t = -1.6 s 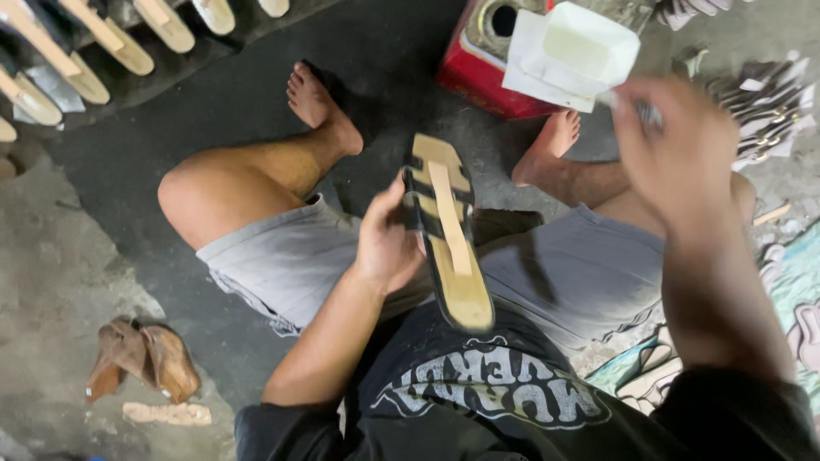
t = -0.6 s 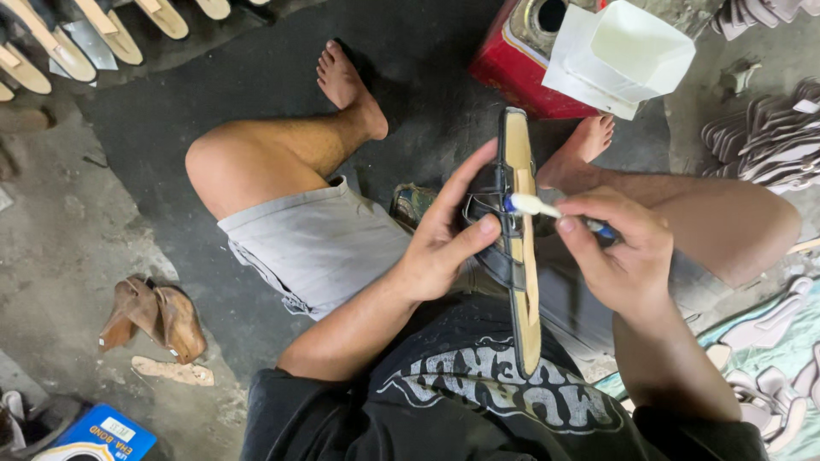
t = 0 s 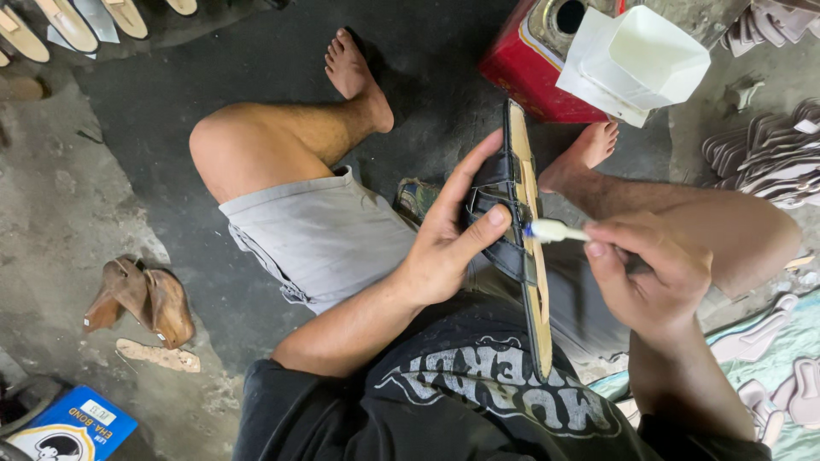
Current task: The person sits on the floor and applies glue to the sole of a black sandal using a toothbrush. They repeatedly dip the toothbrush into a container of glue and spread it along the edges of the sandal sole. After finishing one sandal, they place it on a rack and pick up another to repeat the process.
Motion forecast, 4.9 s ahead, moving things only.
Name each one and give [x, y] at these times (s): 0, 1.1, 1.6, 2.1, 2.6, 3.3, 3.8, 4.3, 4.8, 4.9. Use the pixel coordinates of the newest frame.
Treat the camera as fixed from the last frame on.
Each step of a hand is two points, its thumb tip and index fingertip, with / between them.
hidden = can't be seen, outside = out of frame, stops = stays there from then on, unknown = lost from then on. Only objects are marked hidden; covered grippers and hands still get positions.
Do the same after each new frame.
black strappy sandal with tan sole: [523, 238] [532, 235] [520, 225] [513, 217] [504, 208] [560, 181] [503, 177] [503, 200] [517, 204] [515, 203]
white and blue toothbrush: [579, 236] [589, 262] [589, 277] [590, 278] [589, 290] [717, 229] [670, 205] [633, 185] [559, 230] [559, 238]
left hand: [507, 215]/[499, 138] [518, 281]/[494, 146] [512, 250]/[476, 130] [511, 243]/[466, 125] [498, 223]/[452, 113] [525, 202]/[527, 149] [512, 212]/[476, 132] [492, 209]/[482, 200] [507, 221]/[501, 223] [505, 218]/[501, 218]
right hand: [590, 233]/[597, 225] [594, 257]/[604, 246] [601, 269]/[605, 259] [600, 270]/[606, 260] [603, 286]/[613, 272] [656, 203]/[668, 186] [676, 75]/[673, 68] [649, 199]/[646, 179] [568, 234]/[573, 222] [566, 242]/[571, 230]

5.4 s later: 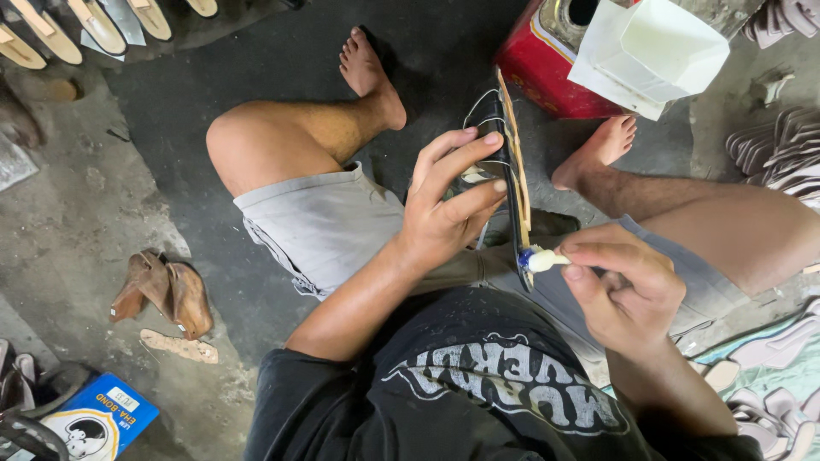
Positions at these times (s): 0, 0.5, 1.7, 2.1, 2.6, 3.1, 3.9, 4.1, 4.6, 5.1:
black strappy sandal with tan sole: [512, 182] [528, 204] [536, 233] [531, 233] [527, 211] [530, 205] [495, 193] [482, 171] [523, 165] [524, 163]
white and blue toothbrush: [561, 259] [561, 241] [599, 196] [591, 217] [573, 252] [569, 250] [686, 77] [710, 42] [571, 244] [574, 258]
left hand: [506, 194]/[498, 182] [521, 223]/[517, 181] [517, 243]/[538, 174] [516, 239]/[537, 167] [508, 222]/[514, 145] [510, 222]/[513, 146] [473, 193]/[468, 144] [475, 194]/[468, 152] [510, 250]/[505, 200] [511, 243]/[507, 196]
right hand: [568, 265]/[572, 253] [572, 249]/[575, 237] [606, 199]/[619, 193] [598, 214]/[609, 210] [587, 243]/[593, 235] [579, 247]/[589, 242] [703, 50]/[696, 44] [715, 70]/[718, 66] [586, 242]/[588, 225] [584, 249]/[590, 240]

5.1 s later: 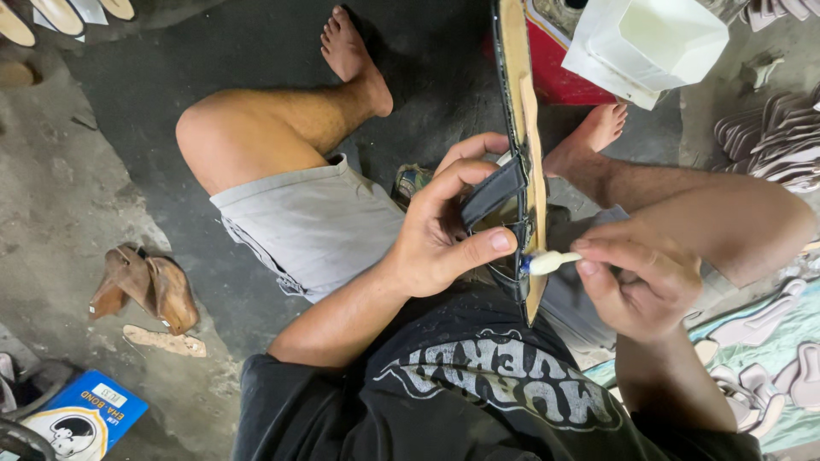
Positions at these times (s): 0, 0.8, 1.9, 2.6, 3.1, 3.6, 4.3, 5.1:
black strappy sandal with tan sole: hidden hidden hidden hidden hidden [443, 145] [456, 188] [483, 157]
white and blue toothbrush: [570, 257] [563, 261] hidden hidden hidden [599, 195] [670, 50] [535, 216]
left hand: [508, 244]/[503, 195] [504, 228]/[501, 181] [484, 48]/[492, 40] [494, 41]/[492, 30] [496, 29]/[485, 24] [361, 237]/outside [473, 223]/[430, 130] [485, 224]/[477, 217]
right hand: [581, 248]/[587, 239] [576, 261]/[584, 250] outside outside unknown

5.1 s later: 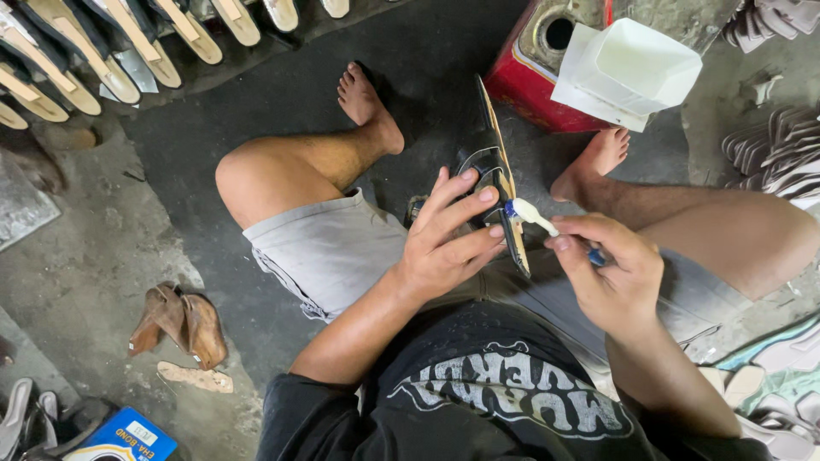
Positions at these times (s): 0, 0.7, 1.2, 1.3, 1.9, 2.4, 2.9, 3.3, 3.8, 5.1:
black strappy sandal with tan sole: [500, 179] [502, 182] [513, 190] [509, 190] [528, 241] [532, 257] [529, 254] [526, 271] [524, 262] [520, 275]
white and blue toothbrush: [551, 229] [562, 258] [557, 233] [549, 247] [561, 238] [571, 229] [571, 257] [573, 265] [585, 249] [559, 285]
left hand: [505, 239]/[498, 231] [507, 243]/[496, 233] [511, 255]/[502, 243] [511, 250]/[500, 237] [522, 288]/[507, 229] [524, 315]/[513, 221] [520, 315]/[508, 198] [509, 318]/[511, 194] [510, 293]/[516, 192] [488, 266]/[505, 195]
right hand: [562, 238]/[564, 223] [569, 253]/[570, 242] [566, 241]/[567, 229] [559, 253]/[560, 241] [567, 241]/[573, 233] [580, 237]/[585, 227] [577, 254]/[586, 245] [582, 257]/[589, 248] [596, 249]/[602, 239] [583, 270]/[586, 256]

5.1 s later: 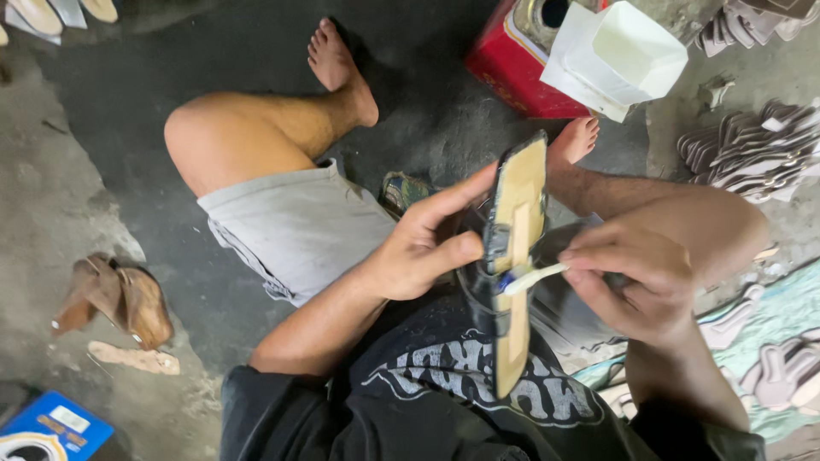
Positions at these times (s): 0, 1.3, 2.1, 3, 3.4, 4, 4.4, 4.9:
black strappy sandal with tan sole: [512, 262] [488, 223] [505, 231] [515, 233] [517, 237] [511, 228] [508, 219] [499, 218]
white and blue toothbrush: [548, 271] [643, 132] [555, 238] [567, 245] [562, 252] [560, 244] [568, 248] [570, 272]
left hand: [479, 253]/[497, 175] [469, 221]/[462, 144] [490, 227]/[479, 149] [507, 278]/[501, 187] [496, 251]/[487, 162] [496, 283]/[471, 145] [496, 290]/[469, 155] [490, 267]/[457, 137]
right hand: [573, 256]/[578, 242] [654, 152]/[657, 136] [567, 238]/[573, 226] [580, 240]/[587, 229] [578, 254]/[579, 238] [576, 242]/[580, 229] [584, 245]/[591, 229] [590, 268]/[588, 249]

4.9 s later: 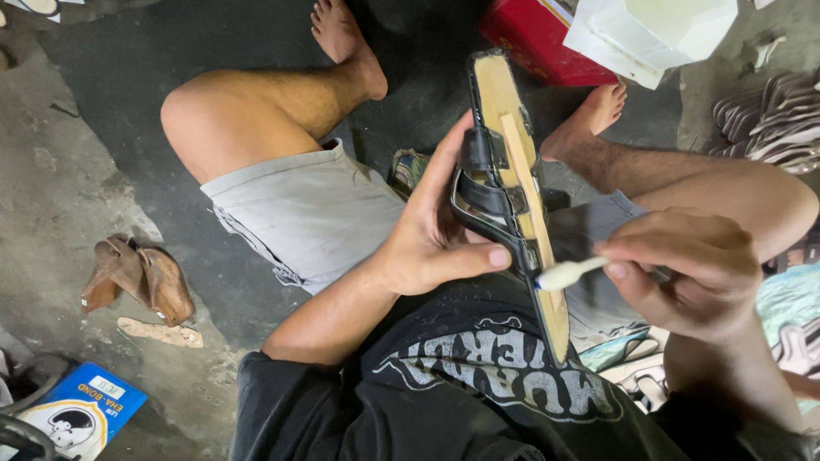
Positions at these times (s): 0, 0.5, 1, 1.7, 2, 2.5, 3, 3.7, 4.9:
black strappy sandal with tan sole: [515, 207] [510, 207] [525, 218] [555, 140] [494, 145] [475, 170] [504, 188] [496, 160] [528, 184]
white and blue toothbrush: [589, 265] [590, 274] [628, 240] [735, 119] [708, 13] [727, 86] [550, 220] [548, 241] [572, 205]
left hand: [503, 260]/[473, 117] [501, 252]/[467, 115] [504, 253]/[485, 123] [522, 181]/[504, 109] [511, 188]/[468, 106] [479, 175]/[456, 152] [495, 206]/[490, 211] [491, 171]/[484, 166] [516, 230]/[518, 155]
right hand: [611, 262]/[611, 242] [604, 263]/[611, 247] [625, 262]/[634, 220] [680, 151]/[690, 119] [708, 20]/[703, 10] [743, 89]/[745, 74] [561, 226]/[557, 208] [556, 245]/[562, 233] [583, 205]/[592, 195]

